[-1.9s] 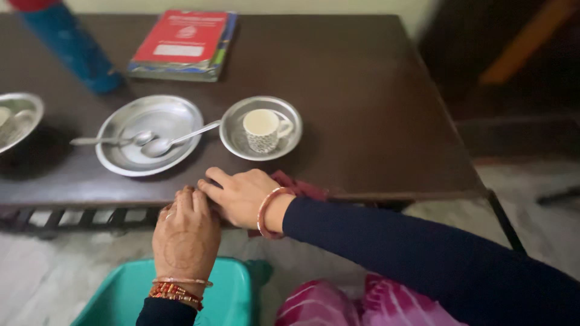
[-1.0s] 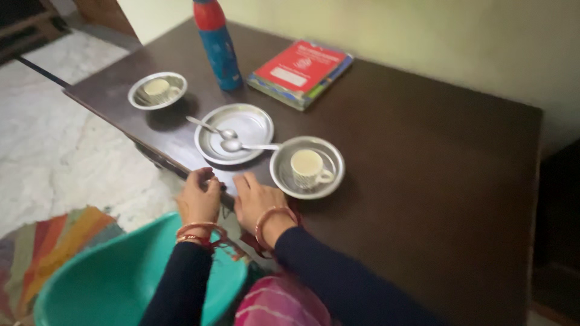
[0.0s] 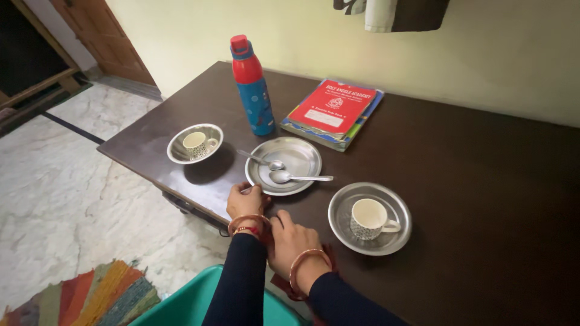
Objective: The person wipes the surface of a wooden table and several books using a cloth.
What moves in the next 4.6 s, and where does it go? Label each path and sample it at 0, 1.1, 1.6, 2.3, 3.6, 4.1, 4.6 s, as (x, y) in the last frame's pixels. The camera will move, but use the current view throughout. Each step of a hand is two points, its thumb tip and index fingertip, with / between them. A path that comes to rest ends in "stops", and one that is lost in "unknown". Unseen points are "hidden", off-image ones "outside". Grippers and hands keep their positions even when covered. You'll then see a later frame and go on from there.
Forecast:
maroon cloth: (288, 283) (250, 238) (253, 242) (294, 281) (354, 325) (387, 302) (496, 222)
steel bowl holding a cup: (195, 144) (200, 140) (200, 148) (204, 166) stops
left hand: (258, 185)/(252, 184) (201, 156)/(205, 158) (199, 164)/(203, 168) (267, 195)/(262, 193) (312, 212)/(312, 211) (360, 252)/(368, 249) (432, 178)/(424, 158)
right hand: (271, 241)/(273, 225) (237, 195)/(232, 188) (242, 196)/(242, 194) (278, 237)/(287, 239) (336, 259)/(340, 263) (388, 221)/(389, 217) (513, 223)/(522, 192)

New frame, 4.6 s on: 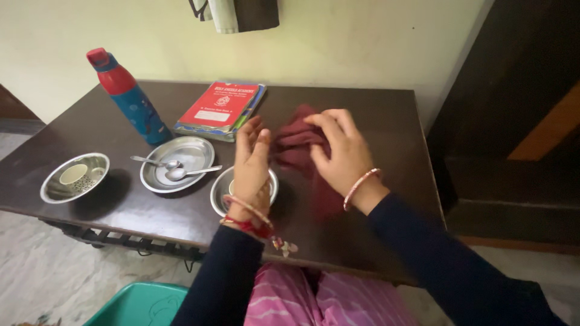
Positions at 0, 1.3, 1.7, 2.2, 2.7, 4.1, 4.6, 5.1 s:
maroon cloth: (304, 149) (308, 105) (335, 103) (364, 135) (344, 113) (401, 144) (387, 157) (361, 159)
left hand: (265, 131)/(263, 119) (321, 121)/(308, 112) (327, 125)/(317, 115) (330, 124)/(317, 107) (348, 135)/(338, 116) (357, 159)/(346, 140) (356, 202)/(347, 171) (356, 210)/(343, 180)
right hand: (315, 148)/(311, 123) (292, 119)/(290, 105) (314, 110)/(316, 98) (339, 141)/(343, 124) (326, 124)/(324, 108) (374, 149)/(383, 131) (364, 169)/(365, 147) (342, 174)/(340, 151)

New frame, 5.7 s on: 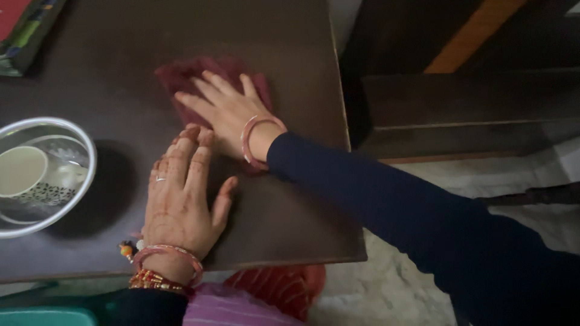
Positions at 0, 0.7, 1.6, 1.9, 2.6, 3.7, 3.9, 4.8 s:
maroon cloth: (216, 95) (247, 158) (271, 156) (235, 146) (169, 76) (121, 33) (115, 28) (158, 32)
red exercise notebook: (11, 18) (11, 18) (11, 18) (11, 18) (11, 18) outside outside outside
blue Symphony textbook: (27, 50) (27, 50) (27, 50) (27, 50) (27, 50) outside outside outside
left hand: (227, 180)/(202, 135) (231, 191)/(230, 147) (259, 176)/(246, 142) (218, 157)/(207, 132) (177, 116)/(164, 72) (59, 51)/(14, 9) (35, 29)/outside (77, 13)/(73, 10)
right hand: (195, 130)/(182, 90) (221, 235)/(212, 192) (247, 221)/(242, 196) (207, 207)/(194, 180) (156, 131)/(136, 95) (75, 48)/(83, 27) (72, 48)/(77, 24) (125, 44)/(125, 15)

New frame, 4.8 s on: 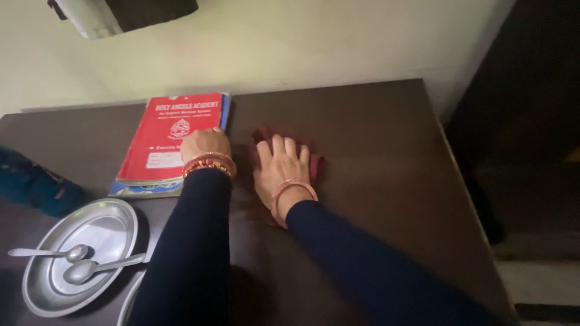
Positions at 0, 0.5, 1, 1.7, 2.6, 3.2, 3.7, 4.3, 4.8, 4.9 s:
maroon cloth: (285, 156) (325, 141) (421, 152) (372, 184) (413, 260) (419, 256) (455, 239) (374, 300) (387, 293) (384, 284)
red exercise notebook: (176, 136) (236, 148) (350, 199) (352, 217) (400, 315) (375, 287) outside (281, 258) (272, 184) (268, 197)
blue Symphony textbook: (159, 187) (213, 213) (341, 291) (386, 312) outside outside stops
left hand: (219, 145)/(214, 142) (279, 162)/(274, 159) (394, 212)/(386, 213) (347, 226)/(313, 197) (391, 302)/(345, 262) (342, 289)/(309, 262) outside/(317, 314) (240, 266)/(242, 244) (271, 203)/(267, 188) (278, 233)/(270, 206)
right hand: (257, 169)/(261, 146) (326, 153)/(332, 137) (428, 157)/(432, 140) (368, 227)/(366, 195) (413, 310)/(408, 268) (424, 296)/(417, 265) (469, 264)/(469, 233) outside/(363, 299) outside/(331, 325) outside/(330, 323)

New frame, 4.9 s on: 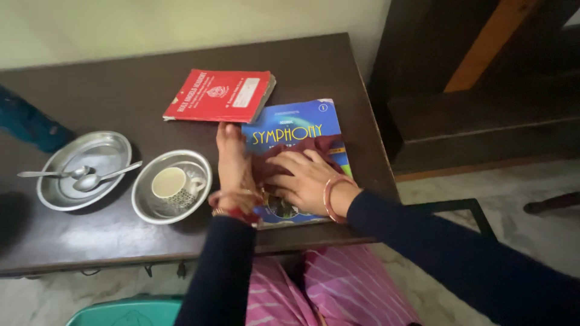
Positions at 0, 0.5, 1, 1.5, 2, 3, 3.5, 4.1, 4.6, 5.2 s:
maroon cloth: (295, 154) (289, 136) (312, 108) (293, 44) (327, 185) (353, 163) (307, 158) (350, 190) (299, 143) (306, 147)
left hand: (228, 130)/(224, 121) (265, 154)/(244, 137) (268, 156)/(254, 141) (264, 153)/(250, 138) (264, 153)/(250, 137) (268, 154)/(261, 145) (258, 150)/(253, 140) (253, 150)/(255, 147) (221, 114)/(216, 121) (232, 98)/(237, 102)
right hand: (277, 194)/(263, 181) (264, 164)/(255, 150) (300, 128)/(302, 108) (299, 104)/(288, 77) (342, 182)/(312, 180) (343, 156)/(336, 144) (283, 197)/(263, 176) (353, 175)/(337, 179) (269, 160)/(257, 134) (275, 159)/(266, 132)

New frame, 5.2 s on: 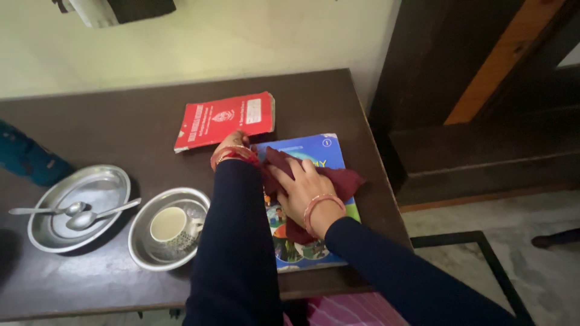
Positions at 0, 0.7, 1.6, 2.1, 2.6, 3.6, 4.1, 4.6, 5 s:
maroon cloth: (313, 181) (316, 181) (236, 288) outside outside outside outside outside outside
red exercise notebook: (225, 119) (240, 124) (127, 229) outside hidden hidden hidden outside outside
left hand: (234, 128)/(239, 132) (193, 134)/(207, 119) (48, 303)/(73, 260) outside outside unknown
right hand: (281, 194)/(272, 166) (293, 186)/(280, 158) (227, 240)/(219, 258) outside outside outside outside outside outside

